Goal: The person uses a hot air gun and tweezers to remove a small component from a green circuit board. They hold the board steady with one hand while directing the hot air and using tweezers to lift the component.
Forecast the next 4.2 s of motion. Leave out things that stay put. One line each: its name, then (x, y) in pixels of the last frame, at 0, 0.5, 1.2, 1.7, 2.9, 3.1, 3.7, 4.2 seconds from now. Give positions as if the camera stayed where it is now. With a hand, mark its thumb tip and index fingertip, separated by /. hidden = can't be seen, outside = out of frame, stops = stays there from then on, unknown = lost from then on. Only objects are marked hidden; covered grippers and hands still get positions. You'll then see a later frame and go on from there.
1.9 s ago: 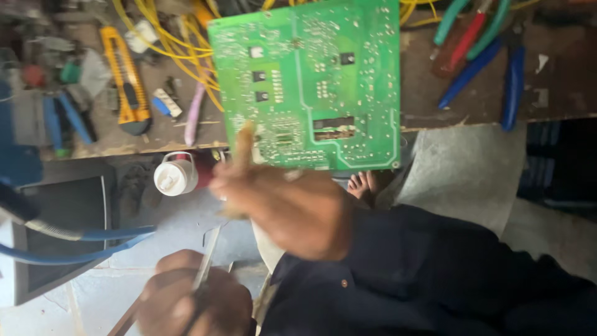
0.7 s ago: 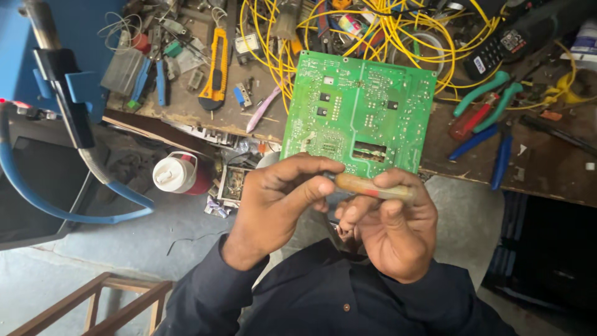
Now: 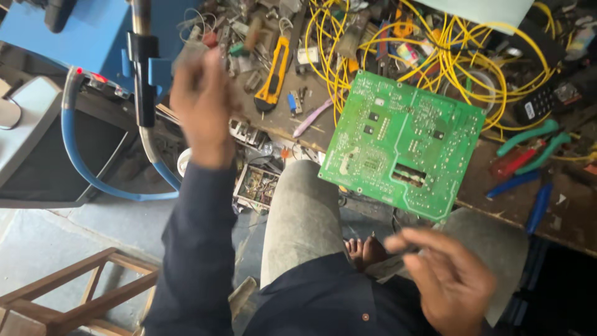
green circuit board: (403, 145) (403, 145) (403, 145) (403, 145) (403, 145) (403, 145) (403, 145) (456, 198)
black hot air gun with hose: (143, 77) (122, 88) (134, 234) (160, 242) outside (318, 309) (241, 240) (288, 251)
metal tweezers: hidden (417, 295) hidden hidden outside outside outside (562, 293)
amber flux tube: (324, 144) (239, 77) stops
left hand: (215, 62)/(213, 59) (91, 149)/(122, 138) (16, 331)/(40, 283) (129, 299)/(122, 264) outside outside/(566, 335) (404, 287)/(364, 265) (415, 270)/(392, 251)
right hand: (408, 257)/(411, 232) (432, 309)/(429, 292) (232, 74)/(235, 70) (354, 71)/(347, 75) outside outside (511, 279)/(488, 298) (530, 272)/(504, 289)

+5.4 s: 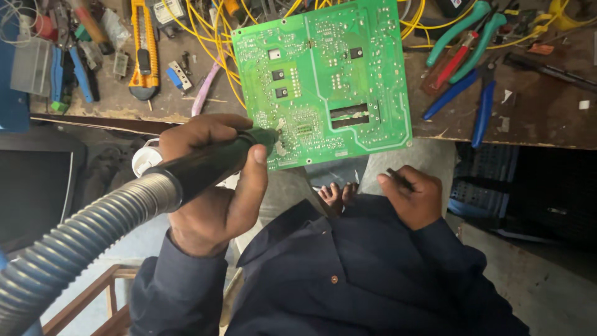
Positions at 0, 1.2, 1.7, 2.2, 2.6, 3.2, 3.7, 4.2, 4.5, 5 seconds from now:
green circuit board: (322, 84) (322, 84) (322, 84) (322, 84) (322, 84) (297, 137) (284, 155) (281, 156) (273, 150) (277, 136)
black hot air gun with hose: (213, 163) (211, 203) (211, 209) (205, 216) (196, 212) (113, 251) (83, 288) (80, 282) (70, 277) (77, 261)
metal tweezers: (400, 180) (406, 198) (404, 202) (402, 204) (401, 206) (326, 182) (339, 184) (333, 181) (326, 178) (325, 173)
left hand: (259, 152)/(222, 135) (258, 181)/(219, 164) (257, 192)/(217, 178) (256, 193)/(216, 182) (245, 193)/(203, 179) (179, 209)/(125, 211) (156, 231)/(80, 231) (159, 235)/(67, 232) (166, 230)/(71, 225) (173, 214)/(82, 207)
right hand: (382, 177)/(396, 187) (388, 196)/(402, 205) (387, 200)/(401, 210) (385, 202)/(401, 212) (383, 201)/(399, 214) (296, 177)/(307, 198) (306, 183)/(314, 217) (298, 181)/(305, 213) (291, 179)/(299, 212) (289, 172)/(299, 203)

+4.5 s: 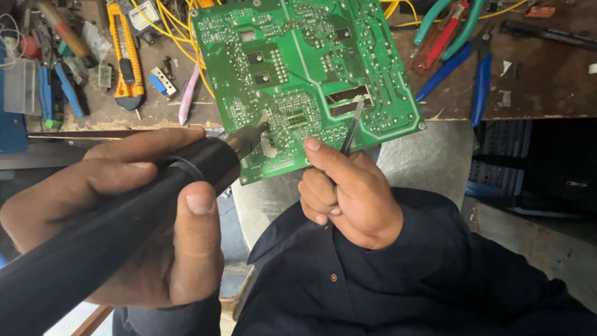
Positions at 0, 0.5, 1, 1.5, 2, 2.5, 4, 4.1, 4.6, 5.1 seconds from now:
green circuit board: (306, 79) (308, 66) (300, 61) (300, 75) (308, 86) (292, 43) stops
black hot air gun with hose: (123, 227) (128, 212) (131, 198) (173, 178) (183, 190) (182, 194) (195, 183) (198, 184) (215, 156) (226, 139)
metal tweezers: (350, 136) (348, 132) (339, 130) (339, 141) (359, 166) (379, 191) (357, 131) (357, 129) (368, 111) (360, 102)
left hand: (204, 183)/(118, 180) (209, 169)/(126, 163) (207, 153)/(141, 148) (235, 151)/(181, 145) (248, 161)/(195, 154) (245, 166)/(191, 160) (253, 163)/(204, 151) (256, 162)/(206, 148) (259, 137)/(213, 116) (265, 136)/(228, 114)
right hand: (315, 140)/(325, 173) (312, 134)/(324, 164) (305, 135)/(318, 162) (311, 139)/(318, 162) (337, 161)/(334, 177) (384, 206)/(375, 198) (336, 143)/(339, 120) (338, 142)/(341, 119) (341, 125)/(343, 99) (344, 116)/(347, 94)

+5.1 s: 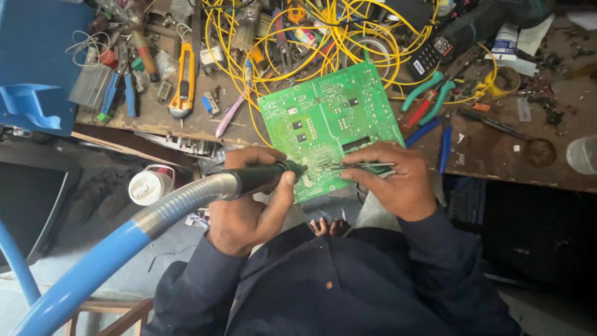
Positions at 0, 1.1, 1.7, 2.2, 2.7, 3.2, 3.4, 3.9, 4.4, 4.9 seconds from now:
black hot air gun with hose: (261, 176) (260, 174) (259, 178) (256, 177) (254, 177) (254, 178) (247, 179) stops
metal tweezers: (359, 166) (353, 165) (351, 166) (350, 166) (348, 166) (347, 167) (346, 167) (346, 166) (345, 166) (351, 165)
left hand: (290, 179)/(268, 159) (290, 173)/(267, 152) (290, 177)/(267, 157) (285, 176)/(264, 158) (286, 176)/(262, 156) (285, 176)/(259, 158) stops
right hand: (346, 174)/(350, 160) (339, 173)/(342, 156) (336, 175)/(341, 158) (336, 176)/(341, 158) (332, 175)/(338, 159) (332, 174)/(335, 159) (332, 176)/(337, 160) (332, 174)/(335, 159) (331, 174)/(336, 160) (335, 171)/(338, 157)

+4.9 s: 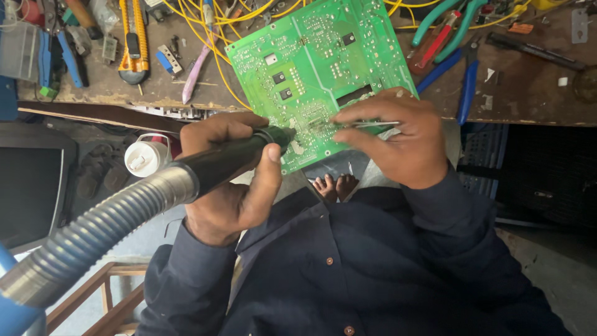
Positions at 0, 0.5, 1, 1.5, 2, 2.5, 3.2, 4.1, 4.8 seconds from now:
black hot air gun with hose: (231, 158) (221, 162) (231, 158) (227, 160) (229, 161) (224, 163) (222, 162) (207, 148) (207, 148)
metal tweezers: (359, 124) (404, 140) (411, 146) (397, 122) (401, 128) (381, 127) (360, 127) stops
left hand: (275, 148)/(238, 127) (266, 153)/(226, 138) (276, 145)/(237, 123) (271, 153)/(233, 134) (273, 152)/(236, 135) (268, 152)/(234, 136) (269, 151)/(232, 135) (253, 141)/(216, 128) (252, 138)/(217, 126)
right hand: (340, 133)/(343, 116) (361, 146)/(372, 120) (412, 147)/(390, 150) (383, 119)/(375, 107) (370, 137)/(373, 119) (353, 133)/(356, 116) (334, 139)/(336, 123) stops

